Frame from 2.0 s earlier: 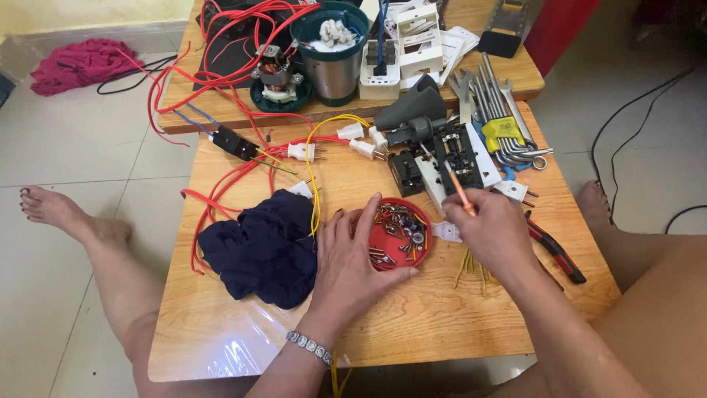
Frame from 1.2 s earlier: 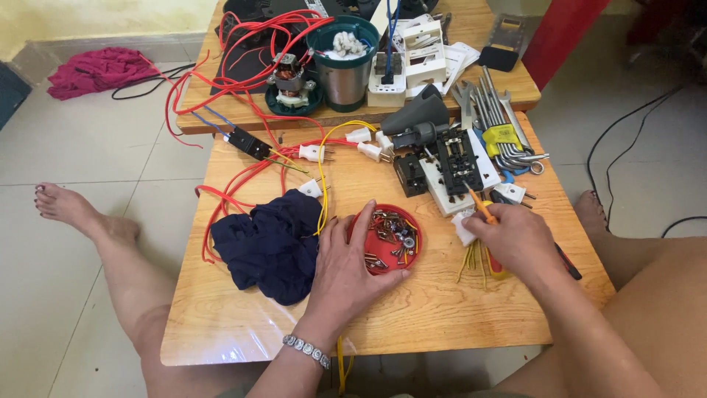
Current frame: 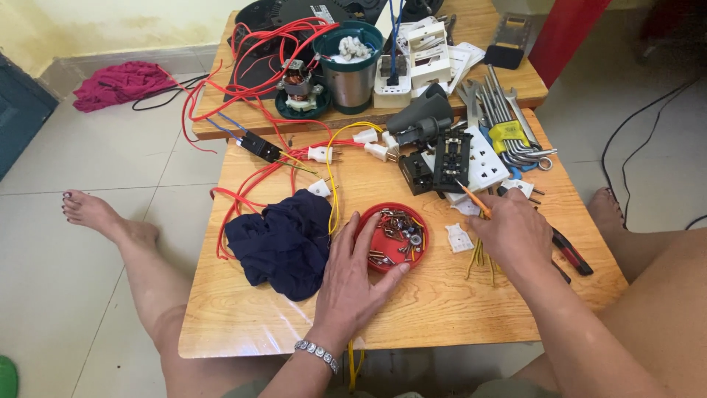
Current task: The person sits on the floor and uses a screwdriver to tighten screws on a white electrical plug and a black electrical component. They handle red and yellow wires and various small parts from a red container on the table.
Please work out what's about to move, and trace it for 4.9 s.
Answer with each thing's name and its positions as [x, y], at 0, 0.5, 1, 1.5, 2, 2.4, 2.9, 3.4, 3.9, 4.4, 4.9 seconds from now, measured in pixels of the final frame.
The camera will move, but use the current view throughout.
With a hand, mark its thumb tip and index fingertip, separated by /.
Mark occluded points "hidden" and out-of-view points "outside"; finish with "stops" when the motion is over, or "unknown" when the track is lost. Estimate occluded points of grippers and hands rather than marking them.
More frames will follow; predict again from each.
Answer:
orange tester screwdriver: [475, 200] [476, 200] [492, 197] [505, 202] [521, 197] [542, 199] [575, 204] [570, 191] [490, 205] [474, 202] [498, 179]
black rectangular electrical component: [452, 161] [446, 173] [438, 206] [438, 206] [438, 206] [438, 206] [438, 206] [438, 206] [438, 206] [442, 206] [459, 163]
red and black pliers: [563, 250] [563, 250] [563, 250] [563, 250] [563, 250] [563, 250] [544, 232] [534, 218] [552, 228] stops
right hand: [467, 221]/[478, 199] [465, 222]/[481, 203] [469, 221]/[497, 218] [495, 230]/[510, 218] [504, 224]/[521, 214] [505, 211]/[531, 215] [552, 222]/[586, 215] [552, 205]/[572, 202] [477, 228]/[489, 222] [465, 213]/[480, 215] [477, 169]/[480, 174]

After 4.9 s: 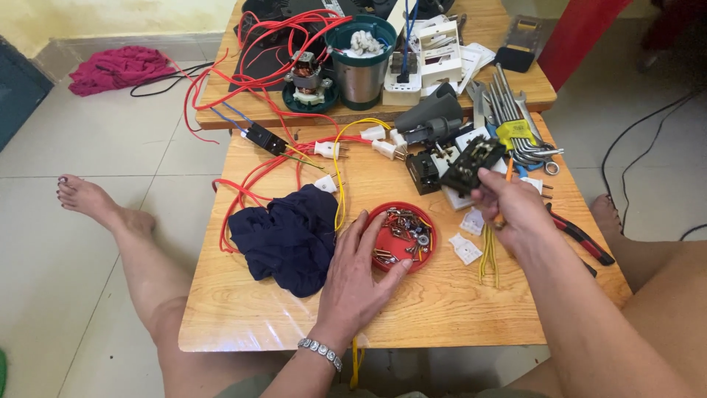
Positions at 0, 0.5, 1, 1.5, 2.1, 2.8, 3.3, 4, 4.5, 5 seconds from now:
orange tester screwdriver: [506, 184] [491, 159] [498, 200] [496, 214] [465, 217] [469, 215] [469, 215] [471, 220] [466, 216] [454, 240]
black rectangular electrical component: [473, 165] [454, 144] stops
white two-pin plug: [326, 185] [326, 185] [326, 185] [326, 185] [326, 185] [326, 185] [331, 177] [329, 188] [405, 178] [420, 203]
red power cord: [233, 187] [233, 187] [233, 187] [233, 187] [233, 187] [233, 187] [238, 183] [237, 185] [275, 185] [285, 208]
small white plug cover: [465, 249] [465, 249] [465, 249] [465, 249] [457, 220] [467, 216] [467, 218] [464, 214] hidden hidden
long yellow wire: [341, 196] [341, 196] [341, 196] [341, 196] [341, 196] [341, 196] [352, 196] [353, 198] [391, 152] [399, 183]
left hand: [407, 263]/[381, 215] [408, 264]/[383, 214] [409, 264]/[382, 216] [408, 267]/[381, 217] [407, 265]/[379, 215] [362, 217]/[341, 182] [342, 190]/[345, 182] [333, 197]/[318, 186] [407, 193]/[400, 170] [415, 210]/[416, 194]
right hand: [485, 172]/[488, 177] [462, 166]/[481, 149] [493, 217]/[494, 220] [499, 239]/[499, 216] [450, 236]/[457, 224] [462, 233]/[458, 228] [465, 234]/[458, 227] [463, 238]/[456, 231] [457, 235]/[452, 228] [446, 182]/[425, 214]

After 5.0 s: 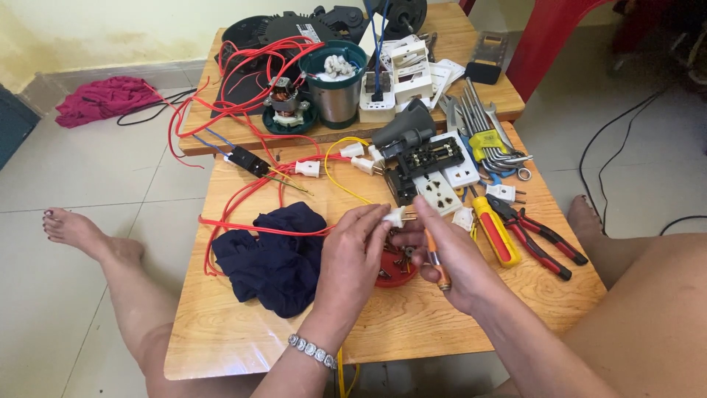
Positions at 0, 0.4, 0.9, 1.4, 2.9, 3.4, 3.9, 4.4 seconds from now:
orange tester screwdriver: [432, 250] [420, 217] [430, 231] [386, 226] [382, 249] [394, 246] [399, 240] [395, 245]
white two-pin plug: [394, 217] [385, 230] [341, 218] [343, 220] [354, 220] [371, 218] [381, 217] [374, 225]
red power cord: [263, 230] [244, 245] [230, 297] [226, 306] [229, 303] [225, 324] [227, 333] [224, 340]
left hand: [392, 223]/[392, 207] [384, 247]/[384, 218] [348, 230]/[336, 222] [350, 232]/[336, 221] [352, 236]/[347, 222] [365, 231]/[360, 217] [375, 230]/[370, 216] [370, 238]/[364, 225]
right hand: [418, 195]/[404, 226] [406, 236]/[402, 226] [431, 250]/[434, 225] [390, 235]/[382, 220] [392, 247]/[373, 248] [405, 245]/[385, 247] [410, 252]/[412, 245] [413, 263]/[399, 248]

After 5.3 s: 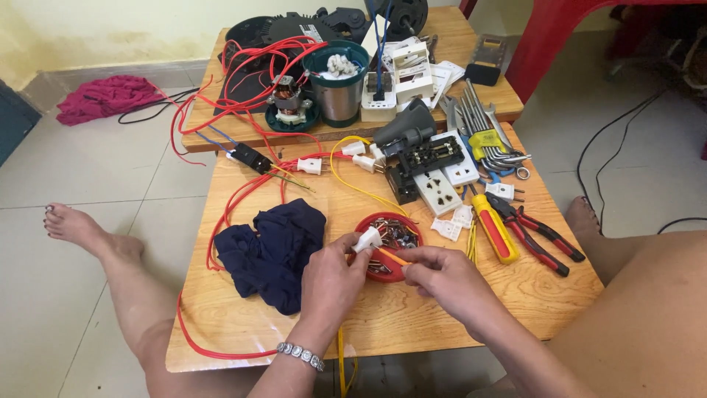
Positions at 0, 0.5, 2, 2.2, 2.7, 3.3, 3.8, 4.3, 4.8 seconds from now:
orange tester screwdriver: [394, 258] [391, 242] [389, 243] [401, 249] [401, 246] [404, 251] [405, 249] [411, 249] [409, 243]
white two-pin plug: [368, 240] [365, 224] [367, 224] [367, 225] [373, 228] [378, 231] [377, 233] [376, 231] [373, 227]
left hand: [365, 255]/[356, 244] [364, 237]/[358, 224] [368, 236]/[360, 223] [368, 237]/[360, 224] [373, 239]/[362, 231] [375, 243]/[368, 233] [376, 245]/[370, 239] [377, 244]/[371, 240] [376, 240]/[364, 230]
right hand: [407, 272]/[395, 260] [404, 254]/[394, 243] [403, 257]/[394, 248] [401, 266]/[397, 244] [408, 256]/[403, 243] [408, 261]/[408, 251] [421, 259]/[407, 250] [419, 264]/[407, 244] [419, 259]/[408, 244]

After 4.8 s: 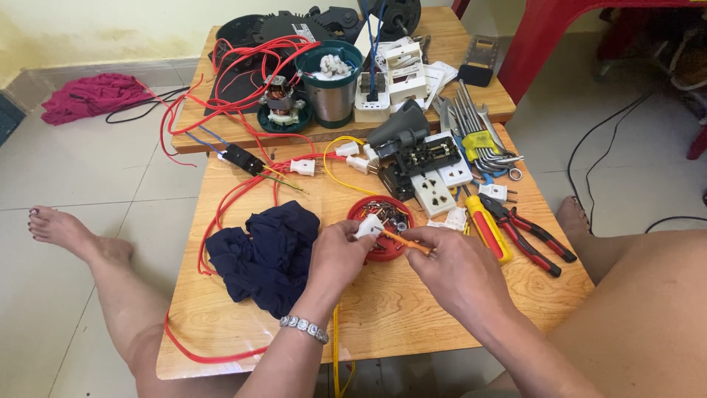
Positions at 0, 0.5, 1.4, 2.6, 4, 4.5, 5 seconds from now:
orange tester screwdriver: [405, 242] [399, 233] [396, 224] [434, 225] [373, 237] [371, 232] hidden
white two-pin plug: [369, 227] [364, 218] [359, 214] [376, 230] [361, 215] [360, 211] [343, 224]
red power cord: [208, 360] [209, 368] [211, 370] [205, 375] [222, 371] [233, 367] [213, 381]
small white plug cover: hidden hidden hidden [414, 247] [435, 226] stops
left hand: [372, 239]/[360, 229] [360, 234]/[360, 211] [360, 228]/[351, 216] [368, 248]/[370, 226] [367, 239]/[354, 212] [359, 219]/[362, 209] [350, 214]/[361, 214]
right hand: [415, 258]/[405, 243] [417, 250]/[409, 239] [416, 244]/[407, 231] [416, 240]/[425, 240] [389, 252]/[371, 225] [389, 249]/[366, 222] [373, 263]/[354, 239]

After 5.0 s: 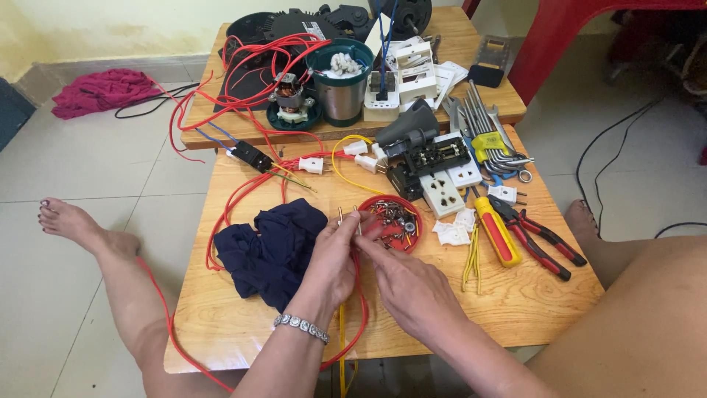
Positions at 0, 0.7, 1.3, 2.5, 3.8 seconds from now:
orange tester screwdriver: hidden hidden hidden [405, 225] [496, 218]
white two-pin plug: [349, 224] [345, 223] [332, 225] hidden [470, 215]
red power cord: [217, 379] [225, 366] [208, 374] [200, 384] [198, 381]
left hand: [357, 215]/[368, 215] [350, 214]/[359, 215] [335, 217]/[343, 215] [374, 196]/[406, 222] [381, 221]/[382, 203]
right hand: [379, 265]/[360, 240] [379, 267]/[361, 237] [384, 260]/[365, 223] [386, 241]/[385, 232] [472, 228]/[488, 223]

